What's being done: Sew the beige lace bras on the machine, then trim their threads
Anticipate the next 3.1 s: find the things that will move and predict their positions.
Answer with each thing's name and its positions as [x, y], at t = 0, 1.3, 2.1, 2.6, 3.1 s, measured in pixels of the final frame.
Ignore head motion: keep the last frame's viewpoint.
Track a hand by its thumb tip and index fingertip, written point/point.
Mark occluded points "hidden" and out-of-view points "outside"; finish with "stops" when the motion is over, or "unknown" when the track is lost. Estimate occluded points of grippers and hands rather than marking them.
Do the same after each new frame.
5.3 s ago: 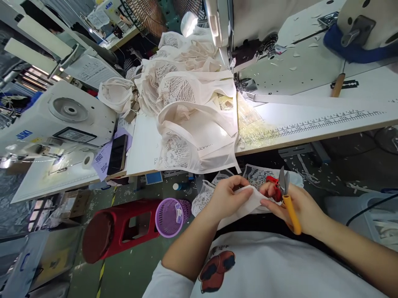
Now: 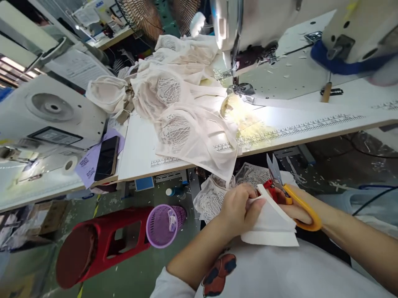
orange and red scissors: hidden [299, 199] [304, 197] [297, 199] [293, 208]
beige lace bra: [264, 219] [257, 210] [254, 209] [257, 202] [260, 212]
left hand: [261, 202]/[256, 203] [247, 198]/[243, 191] [250, 198]/[246, 203] [250, 207]/[250, 189] [265, 202]/[260, 205]

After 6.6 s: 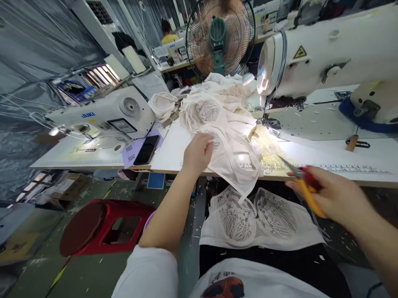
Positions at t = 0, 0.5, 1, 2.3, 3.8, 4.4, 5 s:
orange and red scissors: [305, 184] [328, 188] [320, 272] [294, 214] [323, 232] [322, 230] [306, 224]
beige lace bra: [229, 156] [234, 180] [252, 236] [250, 235] [269, 226] [267, 227] [264, 226]
right hand: [277, 178]/[290, 181] [288, 198]/[295, 201] [299, 268]/[304, 272] [283, 222]/[285, 226] [293, 228]/[301, 232] [292, 227]/[298, 228] [283, 226]/[289, 231]

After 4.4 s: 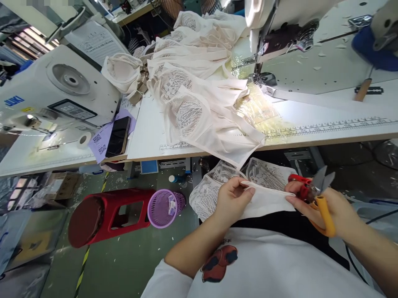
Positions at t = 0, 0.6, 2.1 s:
orange and red scissors: [317, 197] [301, 195] hidden
beige lace bra: [260, 200] [259, 201] [255, 209]
left hand: [258, 190]/[250, 190] [278, 210]/[285, 198] [268, 196]/[263, 203]
right hand: [286, 198]/[292, 197] [277, 200]/[283, 203] unknown

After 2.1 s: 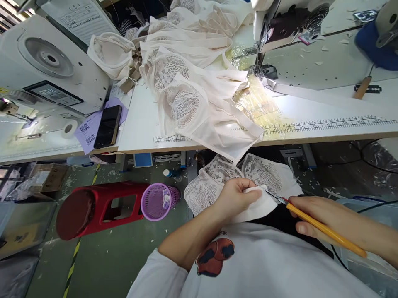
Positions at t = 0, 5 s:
beige lace bra: [206, 117] [229, 209]
left hand: [262, 192]/[257, 198] [233, 204]/[233, 212]

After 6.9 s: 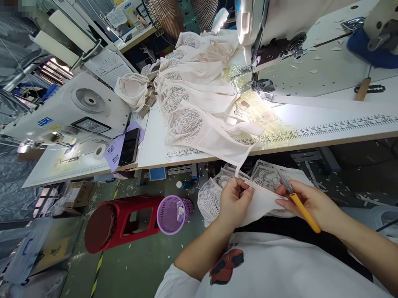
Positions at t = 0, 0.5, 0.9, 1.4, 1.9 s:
orange and red scissors: [295, 199] [331, 210] [318, 210] [300, 203] [319, 202]
beige lace bra: [258, 204] [265, 212] [265, 202] [260, 208] [263, 208]
left hand: [257, 189]/[246, 191] [261, 199]/[253, 197] [291, 213]/[292, 204] [278, 197]/[272, 197] [278, 195]/[269, 195]
right hand: [276, 205]/[282, 199] [292, 207]/[298, 207] [289, 207]/[303, 209] [282, 206]/[291, 205] [322, 216]/[312, 214]

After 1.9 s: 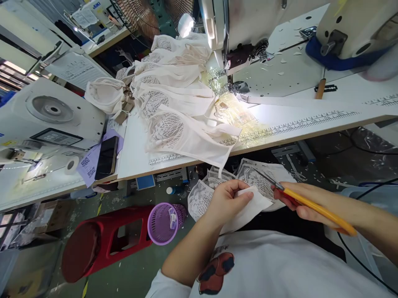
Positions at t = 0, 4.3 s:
orange and red scissors: [294, 196] [283, 194]
beige lace bra: [246, 209] [248, 201]
beige lace bra: [185, 138] [241, 222]
left hand: [258, 194]/[251, 194] [239, 203]/[246, 209]
right hand: [295, 209]/[289, 208] [274, 211]/[282, 202]

